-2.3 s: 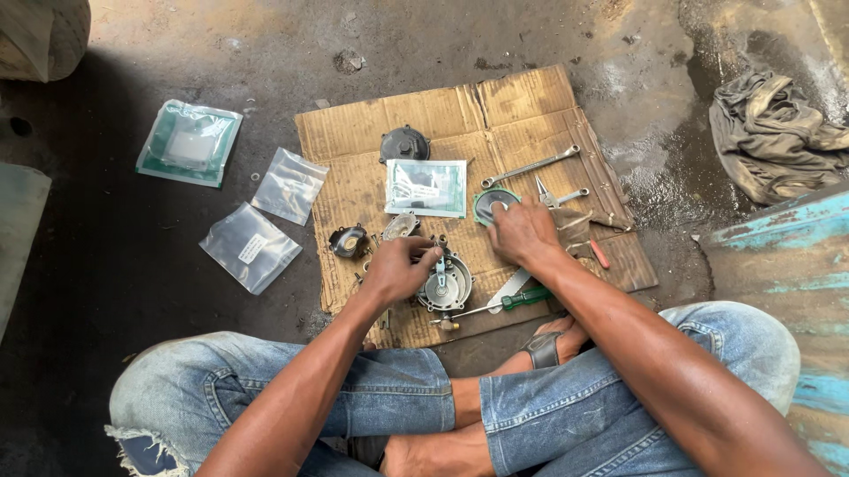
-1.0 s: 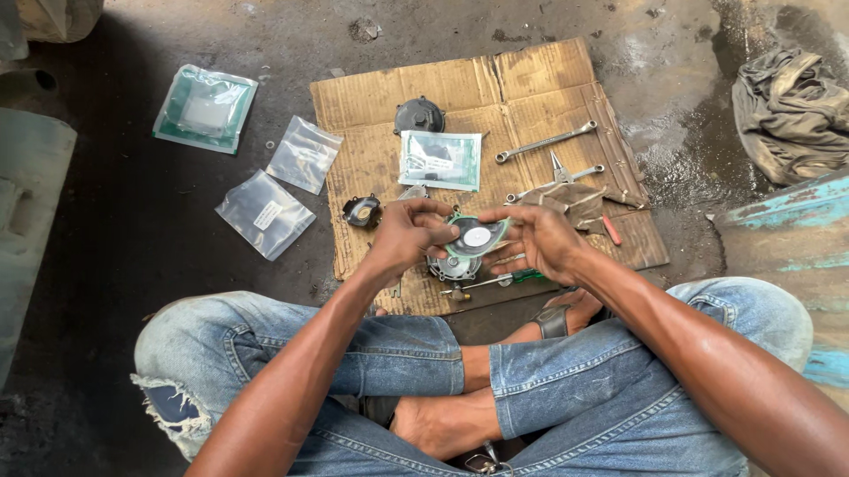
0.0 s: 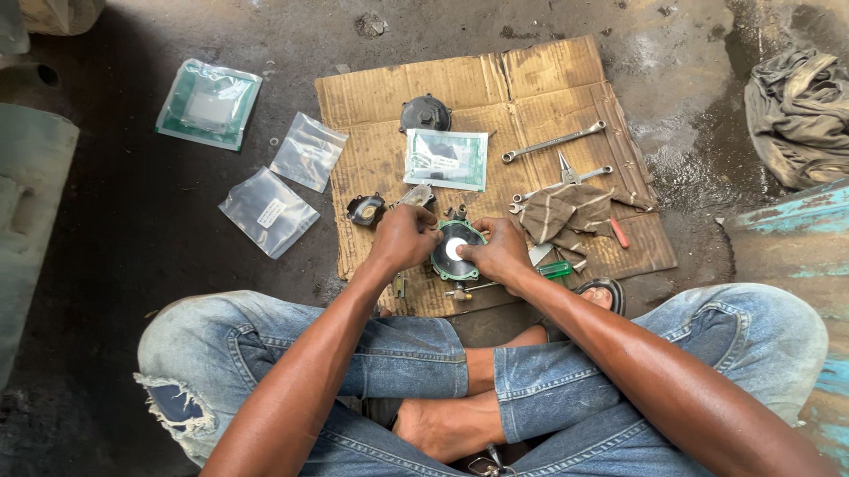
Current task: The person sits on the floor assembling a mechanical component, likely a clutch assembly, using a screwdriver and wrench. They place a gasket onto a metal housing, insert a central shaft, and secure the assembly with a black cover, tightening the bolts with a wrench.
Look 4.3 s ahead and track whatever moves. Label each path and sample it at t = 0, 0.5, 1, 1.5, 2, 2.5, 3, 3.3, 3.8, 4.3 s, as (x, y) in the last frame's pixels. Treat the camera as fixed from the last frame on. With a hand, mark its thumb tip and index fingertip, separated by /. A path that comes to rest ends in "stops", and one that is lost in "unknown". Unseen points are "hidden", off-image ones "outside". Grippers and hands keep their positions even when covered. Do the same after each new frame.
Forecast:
left hand: (437, 237)/(430, 225) (429, 247)/(433, 221) (430, 242)/(431, 229) (423, 241)/(430, 232) (427, 242)/(431, 228) (425, 252)/(422, 247) (428, 247)/(432, 226) (424, 250)/(437, 223) (421, 256)/(436, 222) (419, 258)/(435, 224)
right hand: (456, 250)/(471, 233) (461, 255)/(484, 236) (477, 251)/(490, 239) (480, 238)/(484, 232) (485, 240)/(485, 233) (476, 230)/(475, 216) (477, 232)/(479, 221) (473, 226)/(478, 220) (496, 253)/(485, 236) (495, 254)/(489, 239)

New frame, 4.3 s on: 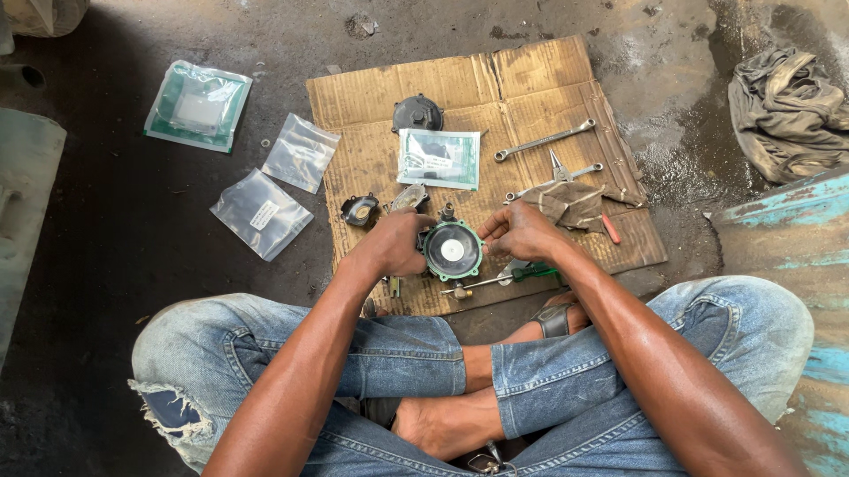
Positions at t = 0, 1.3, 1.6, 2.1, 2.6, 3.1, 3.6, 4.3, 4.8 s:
large round black cover: (418, 114) (418, 114) (418, 114) (418, 114) (418, 114) (416, 115) (472, 49) (511, 201) (518, 192)
left hand: (413, 258)/(429, 223) (425, 238)/(426, 226) (425, 238)/(425, 228) (422, 224)/(424, 211) (373, 184)/(371, 183) (375, 191)/(373, 174) (380, 190)/(371, 162) (427, 210)/(428, 201) (422, 209)/(422, 197)
right hand: (488, 253)/(482, 238) (481, 246)/(483, 242) (481, 247)/(483, 243) (490, 234)/(487, 227) (499, 211)/(500, 202) (424, 128)/(441, 123) (485, 46)/(482, 46) (503, 195)/(485, 210) (510, 185)/(488, 203)

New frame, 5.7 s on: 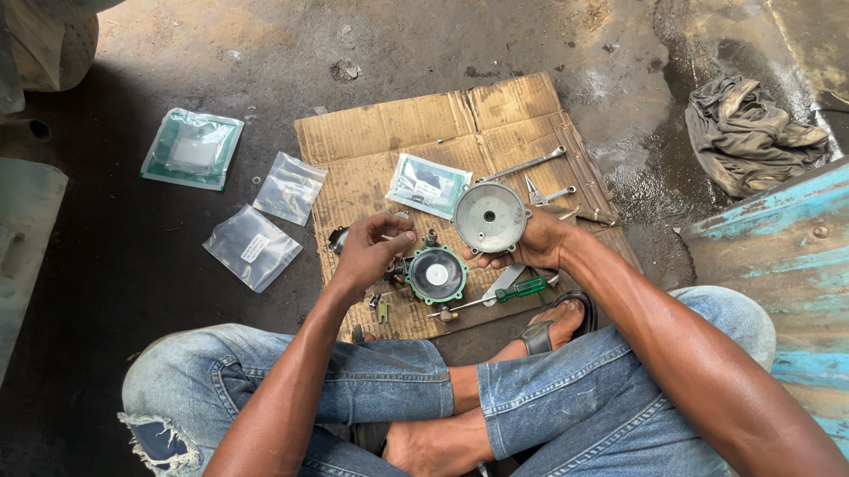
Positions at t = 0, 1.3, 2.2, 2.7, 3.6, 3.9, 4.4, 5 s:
large round black cover: (490, 217) (438, 273) stops
left hand: (411, 238)/(409, 228) (392, 291)/(413, 247) (394, 291)/(415, 246) (398, 290)/(415, 250) (392, 286)/(417, 249) (390, 286)/(416, 249) (395, 284)/(418, 248) (397, 288)/(420, 247)
right hand: (486, 214)/(468, 230) (451, 262)/(458, 254) (450, 266)/(462, 264) (450, 268)/(462, 265) (452, 267)/(462, 260) (452, 268)/(462, 260) (453, 272)/(463, 259) (476, 282)/(473, 265)

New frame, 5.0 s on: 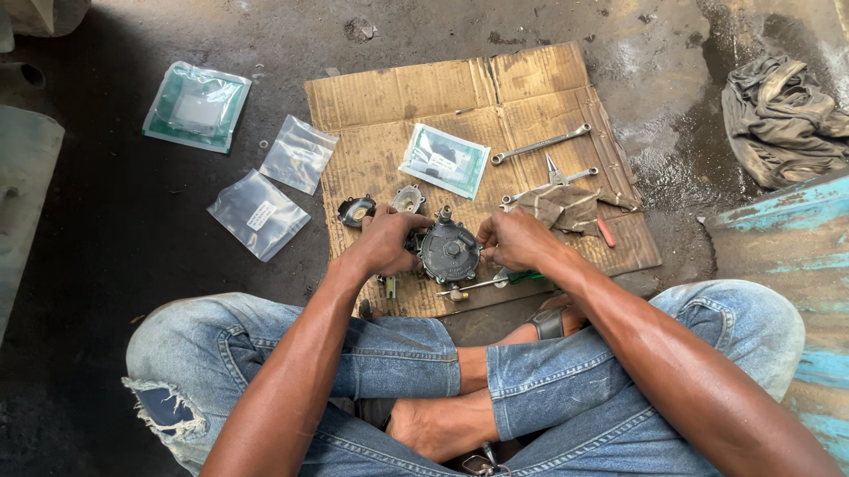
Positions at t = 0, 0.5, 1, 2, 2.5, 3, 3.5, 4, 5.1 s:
left hand: (404, 264)/(430, 223) (398, 262)/(430, 222) (402, 261)/(428, 221) (401, 265)/(406, 254) (397, 259)/(406, 254) (403, 267)/(405, 254) (368, 276)/(367, 273) (378, 264)/(390, 264) (383, 258)/(381, 254)

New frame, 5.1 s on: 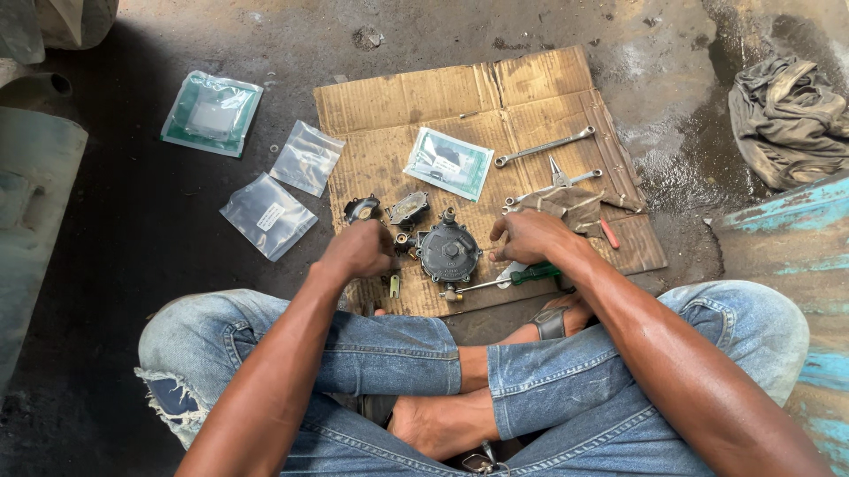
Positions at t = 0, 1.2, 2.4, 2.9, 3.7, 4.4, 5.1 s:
handful of small screws: hidden (374, 216) hidden hidden (352, 208) stops
left hand: (389, 260)/(388, 256) (372, 234)/(379, 224) (381, 247)/(372, 234) (380, 250)/(373, 241) (331, 176)/(350, 194) (344, 173)/(342, 192) (348, 175)/(348, 189)
right hand: (492, 262)/(497, 237) (451, 195)/(453, 187) (426, 223)/(405, 226) (421, 220)/(424, 219) (399, 256)/(411, 241) (403, 236)/(405, 228) (398, 243)/(394, 233)

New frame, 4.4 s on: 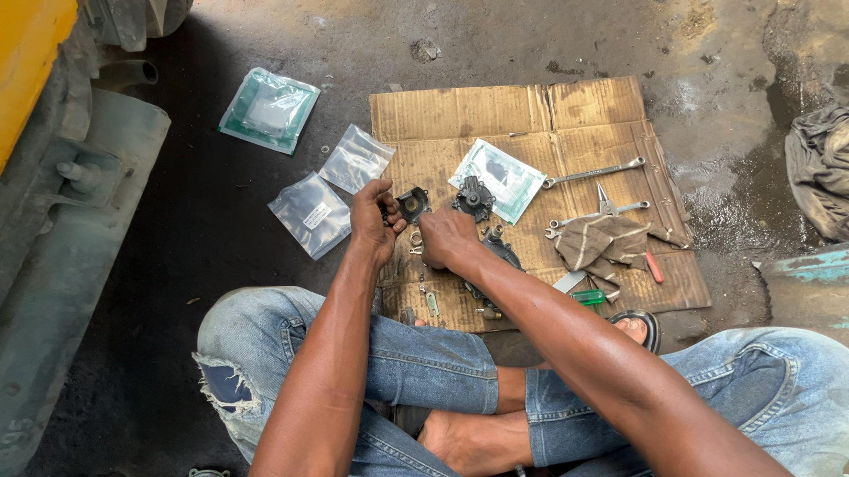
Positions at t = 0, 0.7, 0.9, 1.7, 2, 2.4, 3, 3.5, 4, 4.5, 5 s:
handful of small screws: (386, 212) (389, 214) (397, 215) (428, 223) (440, 226) (439, 226) (439, 225) (437, 225) (439, 224) (437, 224) hidden
brown striped rag: (604, 244) (604, 244) (604, 244) (604, 244) (604, 244) (604, 244) (604, 244) (604, 244) (604, 244) (604, 244) (577, 259)
left hand: (386, 178)/(382, 197) (390, 181)/(388, 195) (398, 189)/(392, 203) (445, 267)/(452, 237) (438, 281)/(453, 252) (435, 275)/(448, 267) (439, 273)/(448, 266) (440, 275)/(446, 265) (442, 273)/(448, 265) (441, 271)/(446, 264) (441, 216)/(431, 222)
right hand: (435, 246)/(437, 238) (430, 252)/(427, 242) (417, 220)/(422, 222) (503, 246)/(497, 242) (506, 247)/(499, 244) (501, 246)/(498, 243) (505, 248)/(506, 245) (495, 249)/(501, 241) (495, 248)/(510, 251) (492, 245)/(511, 246) (551, 249)/(563, 223)

